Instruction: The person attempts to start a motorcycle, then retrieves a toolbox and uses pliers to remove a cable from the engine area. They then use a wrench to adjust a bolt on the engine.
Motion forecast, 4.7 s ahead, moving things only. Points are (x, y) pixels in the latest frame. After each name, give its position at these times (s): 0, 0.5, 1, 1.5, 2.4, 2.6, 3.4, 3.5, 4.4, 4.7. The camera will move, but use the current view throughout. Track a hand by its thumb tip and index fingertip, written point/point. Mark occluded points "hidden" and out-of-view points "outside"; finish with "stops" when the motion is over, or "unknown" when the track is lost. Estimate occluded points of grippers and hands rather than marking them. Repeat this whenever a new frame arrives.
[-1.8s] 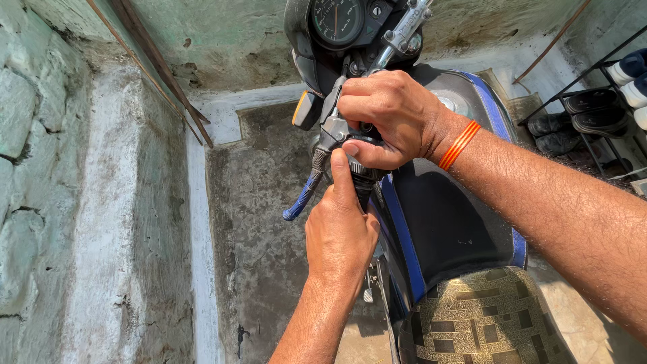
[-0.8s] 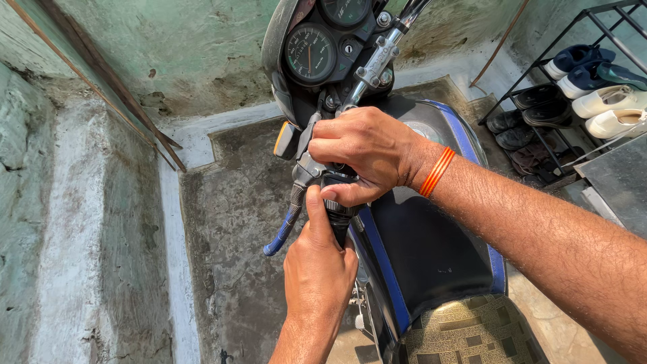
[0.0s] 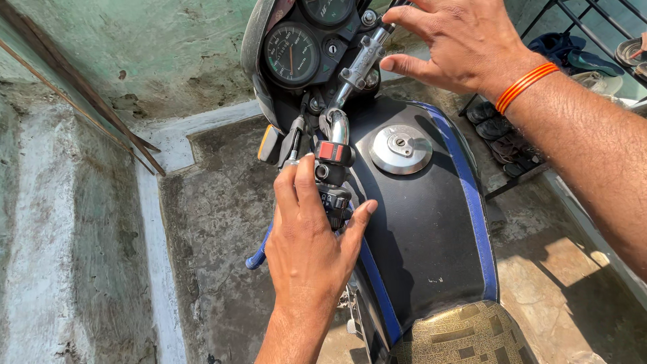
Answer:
black and blue motorcycle: (414, 212) (414, 212) (410, 209) (401, 203) (386, 192) (385, 188) (402, 189) (408, 193) (422, 211) (432, 218)
left hand: (368, 205)/(308, 160) (343, 184)/(298, 145) (351, 197)/(304, 137) (331, 200)/(299, 161) (343, 181)/(285, 131) (342, 175)/(283, 122) (341, 178)/(297, 116) (344, 178)/(301, 114) (350, 197)/(310, 123) (359, 203)/(318, 126)
right hand: (378, 72)/(392, 23) outside (422, 5)/outside (407, 5)/outside outside outside outside outside (429, 9)/outside (441, 13)/outside

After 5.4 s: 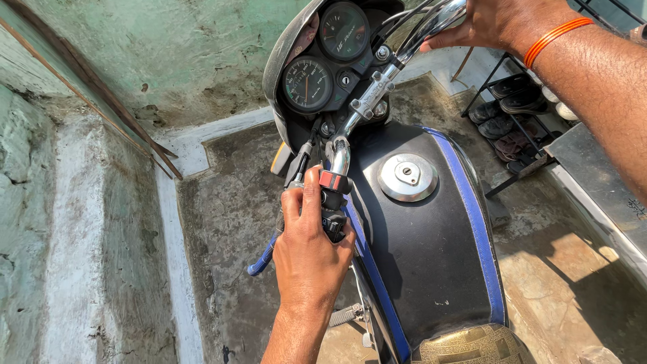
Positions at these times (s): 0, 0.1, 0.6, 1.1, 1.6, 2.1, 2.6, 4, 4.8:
black and blue motorcycle: (420, 240) (419, 242) (429, 252) (438, 263) (450, 276) (472, 299) (484, 319) (484, 342) (491, 347)
left hand: (345, 226)/(311, 163) (345, 230)/(311, 166) (355, 240)/(320, 175) (364, 248)/(328, 178) (372, 260)/(336, 187) (386, 284)/(358, 198) (397, 295)/(368, 214) (390, 313)/(369, 222) (403, 318)/(379, 226)
right hand: (431, 52)/(458, 22) (433, 56)/(461, 24) (450, 58)/(481, 38) (462, 61)/(492, 43) (476, 66)/(504, 42) (498, 83)/(535, 57) (525, 95)/(560, 69) (544, 111)/(607, 46) (543, 117)/(599, 49)

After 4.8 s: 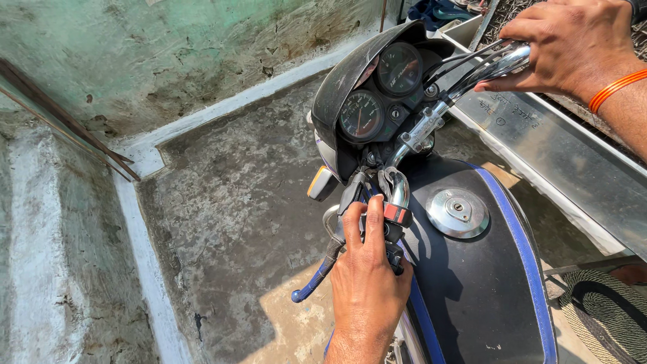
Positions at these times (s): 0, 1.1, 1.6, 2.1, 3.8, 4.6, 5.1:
black and blue motorcycle: (470, 278) (455, 258) (451, 241) (421, 212) (340, 131) (341, 137) (363, 153)
left hand: (401, 267)/(374, 194) (398, 259)/(363, 189) (392, 235)/(358, 164) (361, 211)/(324, 139) (293, 137)/(248, 89) (294, 138)/(246, 91) (307, 147)/(269, 86)
right hand: (490, 93)/(527, 35) (474, 70)/(497, 24) (461, 53)/(493, 9) (415, 36)/outside unknown

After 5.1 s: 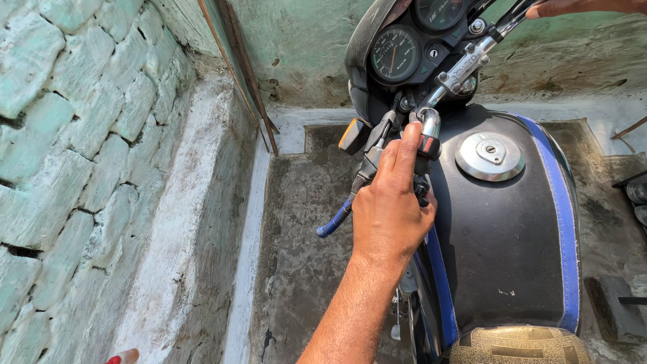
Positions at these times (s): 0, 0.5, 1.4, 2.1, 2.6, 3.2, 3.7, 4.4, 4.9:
black and blue motorcycle: (492, 224) (513, 248) (572, 326) outside outside outside outside outside outside
left hand: (428, 199)/(413, 122) (439, 224)/(431, 136) (499, 300)/(501, 197) (506, 349)/(511, 238) outside/(564, 296) outside outside outside outside
right hand: (525, 28)/(530, 13) (551, 41)/(560, 26) (627, 73)/outside outside outside outside unknown

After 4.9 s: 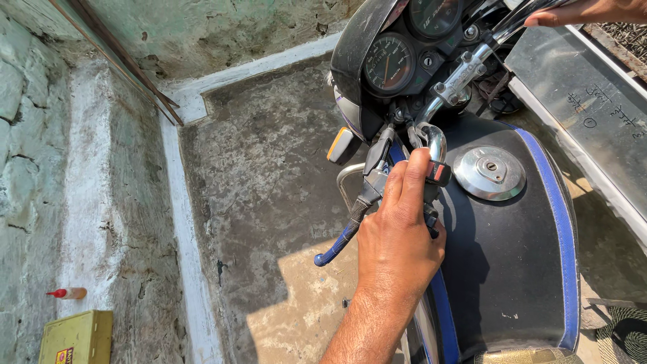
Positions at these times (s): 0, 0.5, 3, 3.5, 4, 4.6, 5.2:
black and blue motorcycle: (492, 244) (495, 225) (344, 103) (347, 101) outside stops
left hand: (435, 232)/(420, 148) (436, 218)/(423, 133) (276, 89)/(240, 18) (285, 90)/(244, 21) (295, 76)/(246, 17) (279, 86)/(227, 54) (125, 253)/(116, 182)
right hand: (538, 44)/(522, 15) (516, 30)/(499, 6) unknown

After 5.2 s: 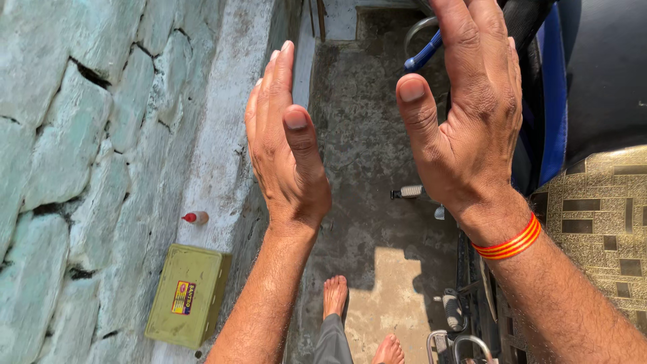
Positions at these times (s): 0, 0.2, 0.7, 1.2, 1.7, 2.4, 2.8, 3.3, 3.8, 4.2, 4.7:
olive green plastic toolbox: (186, 296) (186, 296) (186, 296) (186, 296) (186, 296) (161, 304) (174, 309) (195, 280) (339, 207) (616, 192) outside
left hand: (298, 123)/(287, 52) (221, 184)/(232, 106) (47, 294)/(114, 193) (34, 362)/(87, 276) (61, 356)/(99, 303) (142, 331)/(144, 345) (157, 331)/(158, 343) (164, 298)/(158, 306) (264, 213)/(252, 205) (539, 166)/(458, 149) outside
right hand: (408, 98)/outside (358, 142)/(374, 45) (285, 178)/(230, 137) (198, 214)/(154, 212) (137, 247)/(137, 240) (166, 284)/(167, 238) (180, 292)/(187, 271) (217, 268)/(223, 241) (408, 228)/(422, 189) outside outside

